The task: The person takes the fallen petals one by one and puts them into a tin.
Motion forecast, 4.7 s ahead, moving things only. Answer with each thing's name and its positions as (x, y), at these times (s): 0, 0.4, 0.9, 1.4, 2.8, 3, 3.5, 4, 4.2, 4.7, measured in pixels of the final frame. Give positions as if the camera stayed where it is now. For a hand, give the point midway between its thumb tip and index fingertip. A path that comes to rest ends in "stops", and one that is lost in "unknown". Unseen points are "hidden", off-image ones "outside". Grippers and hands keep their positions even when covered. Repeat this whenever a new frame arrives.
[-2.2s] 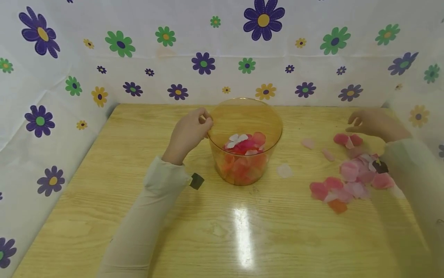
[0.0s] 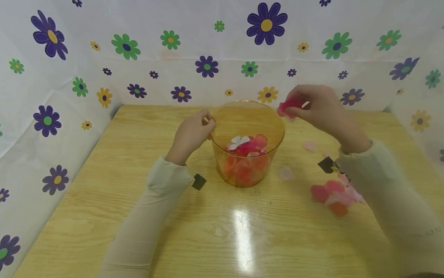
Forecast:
crimson and pink petal bunch: (289, 107) (252, 148) stops
light pink petal bunch: (367, 164) (367, 164) (367, 164) (367, 164) (356, 149) (352, 145) (343, 139) (322, 112) (301, 105) (259, 124)
left hand: (208, 125) (209, 125) (210, 124) (210, 124) (209, 125) (210, 125) (210, 125) (210, 123) (213, 115) (216, 115)
right hand: (275, 112) (255, 117) (295, 120) (347, 140) (340, 150) (337, 147) (330, 141) (309, 116) (288, 111) (254, 127)

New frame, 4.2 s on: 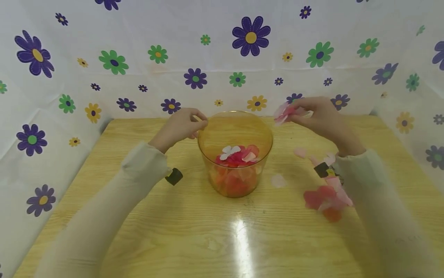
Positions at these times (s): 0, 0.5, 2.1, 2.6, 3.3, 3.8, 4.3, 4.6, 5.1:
light pink petal bunch: (287, 113) (248, 133) (252, 151) (252, 151) (252, 151) (252, 151) (252, 151) (252, 151) hidden
white and pink petal bunch: (356, 168) (356, 168) (356, 168) (347, 161) (339, 155) (336, 146) (295, 117) (262, 118) (239, 139)
right hand: (275, 119) (243, 136) unknown

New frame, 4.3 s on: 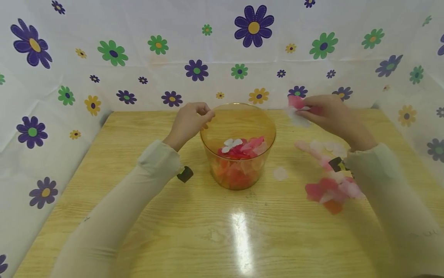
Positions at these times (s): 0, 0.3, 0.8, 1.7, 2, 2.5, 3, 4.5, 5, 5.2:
white and pink petal bunch: (298, 110) (264, 111) (241, 133) (242, 147) stops
pink and blush petal bunch: (327, 163) (327, 163) (327, 163) (327, 163) (327, 163) (327, 163) (327, 163) (324, 160) (319, 156) (319, 149)
right hand: (286, 116) (257, 117) (234, 137) (238, 134) (270, 117) (307, 140) (317, 147) (306, 162) (306, 158) (306, 150)

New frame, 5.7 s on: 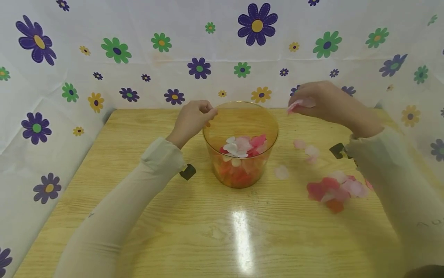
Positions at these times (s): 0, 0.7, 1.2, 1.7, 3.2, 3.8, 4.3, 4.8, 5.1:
pink and blush petal bunch: (300, 104) (239, 144) (239, 144) (239, 144) (239, 144) (239, 144) (239, 144) hidden hidden
small pale pink petal bunch: (300, 144) (300, 144) (300, 144) (300, 144) (303, 149) (298, 109) (255, 122) (249, 145) (249, 145)
right hand: (280, 114) (235, 132) (249, 122) (290, 143) (291, 152) (280, 118) (244, 128) (243, 130) (254, 125)

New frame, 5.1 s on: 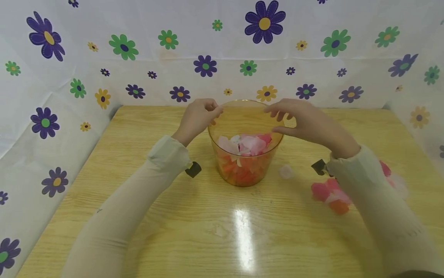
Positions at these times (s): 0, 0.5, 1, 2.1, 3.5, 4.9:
hot pink petal bunch: (320, 191) (320, 191) (320, 191) (321, 191) (264, 122) (250, 141)
right hand: (260, 124) (274, 155) (273, 169) (303, 188) (252, 123) (319, 182)

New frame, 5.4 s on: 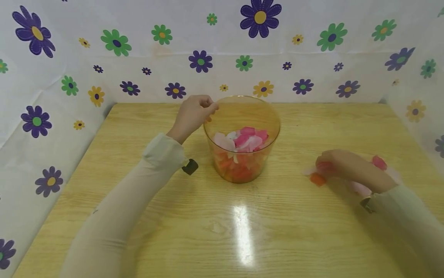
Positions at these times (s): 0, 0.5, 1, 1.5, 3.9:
rose pink petal bunch: (325, 166) (317, 156) (297, 110) (247, 136) (247, 136)
orange petal: (318, 179) (308, 170) stops
red and salmon petal bunch: (379, 164) (379, 164) (379, 164) (379, 164) (345, 149)
right hand: (307, 169) (298, 157) (276, 117) (241, 120) (322, 151)

